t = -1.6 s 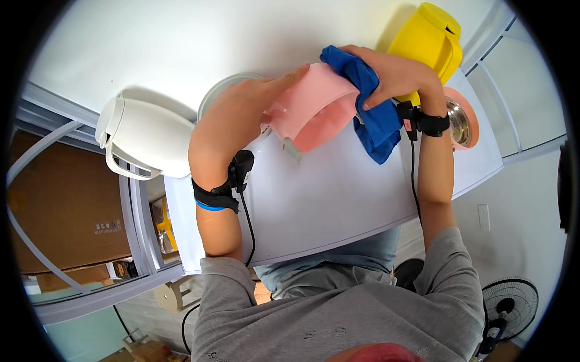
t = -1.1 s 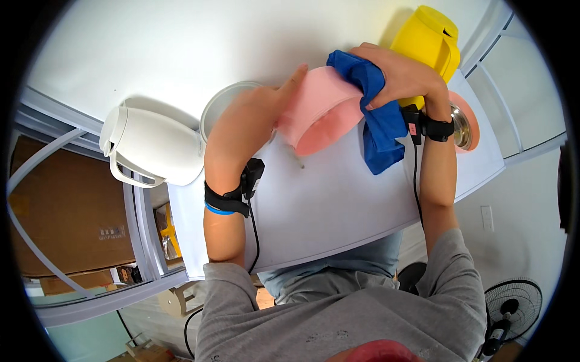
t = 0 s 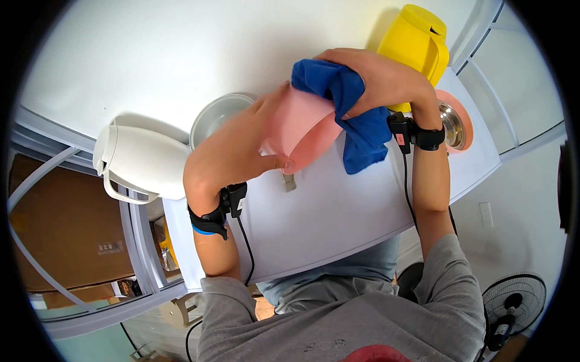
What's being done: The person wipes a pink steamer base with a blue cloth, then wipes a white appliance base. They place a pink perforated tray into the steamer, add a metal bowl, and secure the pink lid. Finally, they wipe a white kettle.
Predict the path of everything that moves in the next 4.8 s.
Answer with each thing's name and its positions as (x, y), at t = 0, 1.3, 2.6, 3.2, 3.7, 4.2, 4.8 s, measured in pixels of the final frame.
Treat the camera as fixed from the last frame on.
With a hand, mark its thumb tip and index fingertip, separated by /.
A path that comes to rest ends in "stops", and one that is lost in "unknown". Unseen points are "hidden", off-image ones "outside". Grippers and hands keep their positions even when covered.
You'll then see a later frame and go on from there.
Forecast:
pink perforated steamer tray: (303, 127) (304, 125) (299, 124) (297, 118) (294, 119) (308, 120) (304, 122)
blue cloth: (349, 104) (325, 74) (340, 87) (340, 78) (342, 98) (340, 81) (342, 85)
left hand: (287, 163)/(286, 86) (297, 151)/(286, 92) (287, 161)/(277, 102) (282, 170)/(291, 83) (285, 170)/(285, 90) (307, 153)/(284, 101) (291, 164)/(282, 85)
right hand: (347, 111)/(315, 62) (356, 75)/(312, 60) (351, 92)/(327, 68) (350, 92)/(326, 55) (349, 111)/(329, 76) (359, 87)/(323, 60) (353, 97)/(326, 65)

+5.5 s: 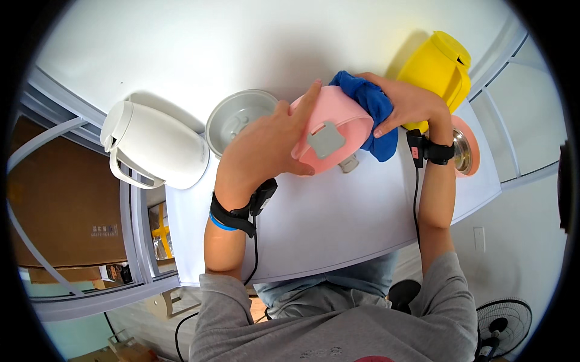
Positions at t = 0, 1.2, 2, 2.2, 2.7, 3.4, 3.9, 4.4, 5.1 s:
pink perforated steamer tray: (330, 129) (349, 136) (344, 139) (354, 146) (357, 139) (353, 143) (339, 118) (328, 133) (393, 171)
blue cloth: (371, 109) (370, 82) (342, 98) (352, 111) (330, 91) (339, 94) (353, 91) stops
left hand: (304, 173)/(315, 86) (310, 147)/(339, 102) (299, 127)/(332, 112) (305, 129)/(337, 118) (295, 130)/(337, 111) (294, 141)/(330, 99) (283, 123)/(304, 65) (307, 114)/(297, 67) (329, 147)/(331, 129)
right hand: (376, 137)/(349, 81) (391, 97)/(362, 64) (363, 109)/(333, 80) (372, 113)/(345, 86) (365, 107)/(336, 75) (378, 109)/(343, 81) (370, 90)/(352, 54) (362, 92)/(325, 66) (396, 140)/(387, 131)

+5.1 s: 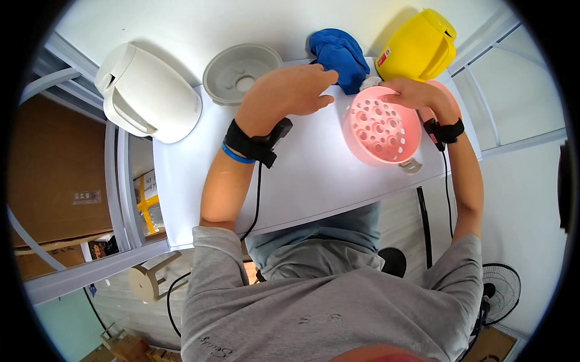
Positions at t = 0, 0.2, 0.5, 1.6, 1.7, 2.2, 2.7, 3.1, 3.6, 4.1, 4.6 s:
pink perforated steamer tray: (382, 126) (395, 125) (425, 110) stops
blue cloth: (340, 59) (340, 59) (340, 59) (327, 60) (327, 62) (316, 74) (311, 84) (303, 45) (300, 49) (300, 54) (287, 55)
white round appliance base: (243, 75) (243, 75) (243, 75) (260, 71) (262, 72) (263, 69) (266, 64) (289, 71) (276, 65) (273, 67) (271, 70)
left hand: (324, 96)/(326, 81) (317, 93)/(315, 77) (301, 87)/(294, 79) (284, 87)/(303, 60) (280, 90)/(293, 66) (285, 95)/(284, 85) (290, 83)/(279, 78) (276, 53)/(267, 52) (266, 37)/(263, 33) (265, 40)/(267, 31) (252, 42)/(258, 28)
right hand: (385, 98)/(375, 91) (396, 96)/(389, 87) (366, 113)/(358, 94) (340, 83)/(323, 38) (334, 85)/(316, 40) (331, 78)/(313, 50) (326, 72)/(306, 48) (335, 51)/(307, 14) (313, 64)/(303, 20) (323, 52)/(299, 25) (302, 52)/(285, 28)

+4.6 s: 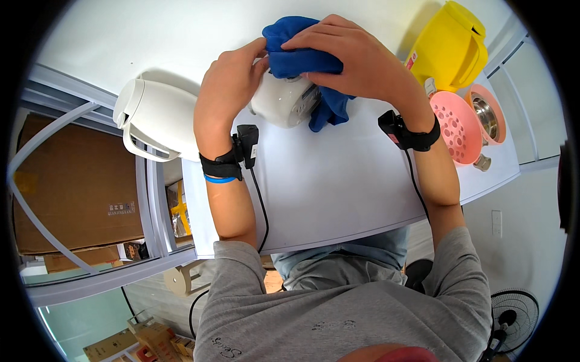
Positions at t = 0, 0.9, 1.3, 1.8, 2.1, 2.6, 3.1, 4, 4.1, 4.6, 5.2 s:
blue cloth: (308, 65) (346, 91) (322, 71) (336, 75) (340, 75) (329, 77) (325, 75) (324, 73) (321, 75) (323, 80) (350, 92)
white round appliance base: (285, 89) (298, 78) (294, 80) (302, 71) (303, 69) (297, 73) (293, 71) (296, 73) (293, 73) (295, 71) (301, 69)
left hand: (262, 61)/(266, 44) (293, 79)/(286, 42) (289, 103)/(285, 41) (289, 90)/(280, 36) (290, 91)/(284, 36) (284, 94)/(275, 35) (281, 94)/(283, 34) (291, 86)/(285, 31) (287, 91)/(281, 34) (288, 89)/(289, 25) (285, 94)/(295, 33)
right hand: (313, 69)/(287, 45) (330, 67)/(324, 33) (314, 57)/(302, 25) (345, 86)/(323, 34) (349, 93)/(322, 32) (341, 89)/(308, 32) (329, 79)/(301, 25) (332, 75)/(297, 48) (329, 77)/(295, 54) (328, 81)/(300, 60) (347, 69)/(335, 56)

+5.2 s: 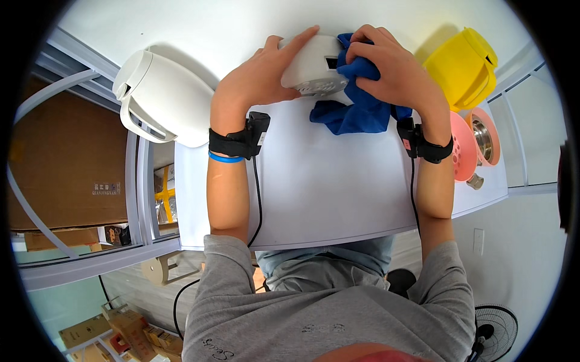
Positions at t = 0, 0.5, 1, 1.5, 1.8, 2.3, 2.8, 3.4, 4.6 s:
blue cloth: (360, 98) (359, 100) (369, 105) (360, 100) (345, 63) (335, 75) (360, 84) (370, 81) (352, 78)
left hand: (293, 89)/(315, 31) (290, 91)/(321, 33) (289, 90)/(317, 32) (290, 90)/(315, 30) (292, 94)/(310, 35) (294, 91)/(294, 31) (303, 92)/(308, 29) (293, 86)/(299, 23) (297, 82)/(305, 30)
right hand: (361, 75)/(351, 60) (357, 75)/(345, 61) (369, 70)/(363, 57) (362, 67)/(354, 51) (342, 46)/(337, 21) (338, 86)/(325, 32) (363, 83)/(357, 36) (374, 77)/(350, 36) (354, 77)/(336, 38)

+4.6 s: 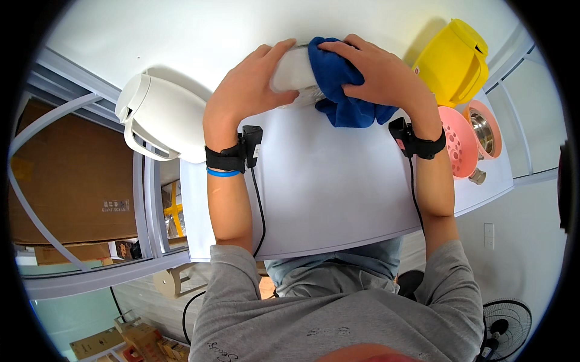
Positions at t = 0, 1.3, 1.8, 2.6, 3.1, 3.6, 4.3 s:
blue cloth: (344, 85) (319, 90) (353, 97) (345, 106) (348, 112) (340, 123) (325, 101)
white round appliance base: (301, 76) (291, 84) (312, 90) (295, 89) (294, 89) (296, 90) (288, 91)
left hand: (291, 93)/(294, 41) (274, 90)/(297, 49) (314, 91)/(327, 48) (288, 77)/(278, 50) (285, 79)/(276, 52) (285, 81)/(276, 53) (278, 86)/(272, 58)
right hand: (346, 84)/(325, 47) (332, 99)/(299, 78) (353, 88)/(339, 65) (340, 97)/(326, 74) (330, 91)/(314, 61) (339, 130)/(316, 89) (324, 113)/(317, 63)

